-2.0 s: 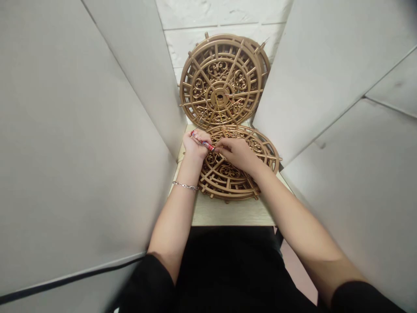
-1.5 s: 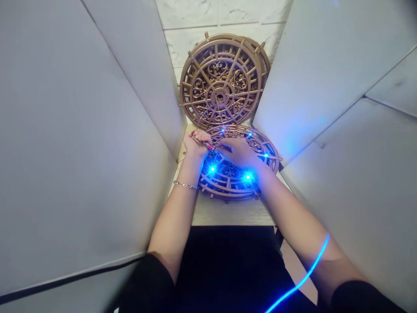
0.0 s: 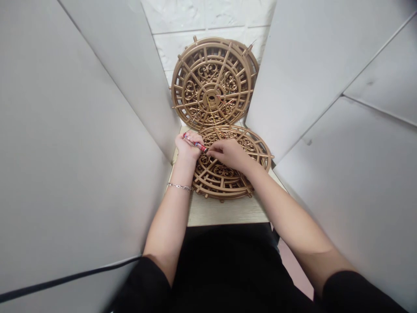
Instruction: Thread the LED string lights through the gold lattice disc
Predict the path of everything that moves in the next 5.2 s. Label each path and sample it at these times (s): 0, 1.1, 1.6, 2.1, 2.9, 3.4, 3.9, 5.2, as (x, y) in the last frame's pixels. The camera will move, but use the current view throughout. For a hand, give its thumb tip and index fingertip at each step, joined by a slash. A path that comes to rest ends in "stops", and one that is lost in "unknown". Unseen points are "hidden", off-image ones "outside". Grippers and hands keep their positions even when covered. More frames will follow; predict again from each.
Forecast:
right hand: (207, 154)/(207, 156) (211, 145)/(213, 151) (207, 154)/(213, 162) (209, 154)/(213, 160) (208, 150)/(212, 157) (210, 146)/(208, 147) (209, 147)/(210, 151) (208, 153)/(208, 155)

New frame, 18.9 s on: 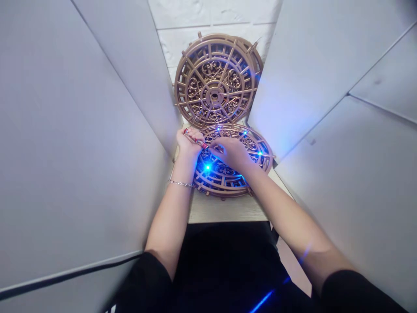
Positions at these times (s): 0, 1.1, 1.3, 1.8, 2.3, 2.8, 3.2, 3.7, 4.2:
blue LED string lights: (212, 147) (211, 146) (211, 146) (211, 146) (211, 146) (211, 146) (211, 146) (211, 145) (228, 133)
left hand: (188, 126)/(187, 134) (187, 127)/(186, 135) (187, 126)/(186, 135) (186, 126)/(186, 134) (186, 127)/(186, 135) (188, 126)/(187, 133) (189, 125)/(188, 133) (189, 125)/(188, 133) (204, 115)/(211, 124)
right hand: (210, 149)/(209, 151) (210, 148)/(210, 149) (210, 149)/(209, 151) (210, 148)/(210, 150) (210, 150)/(209, 151) (209, 149)/(210, 150) (209, 150)/(209, 150) (209, 148)/(206, 147) (250, 109)/(246, 113)

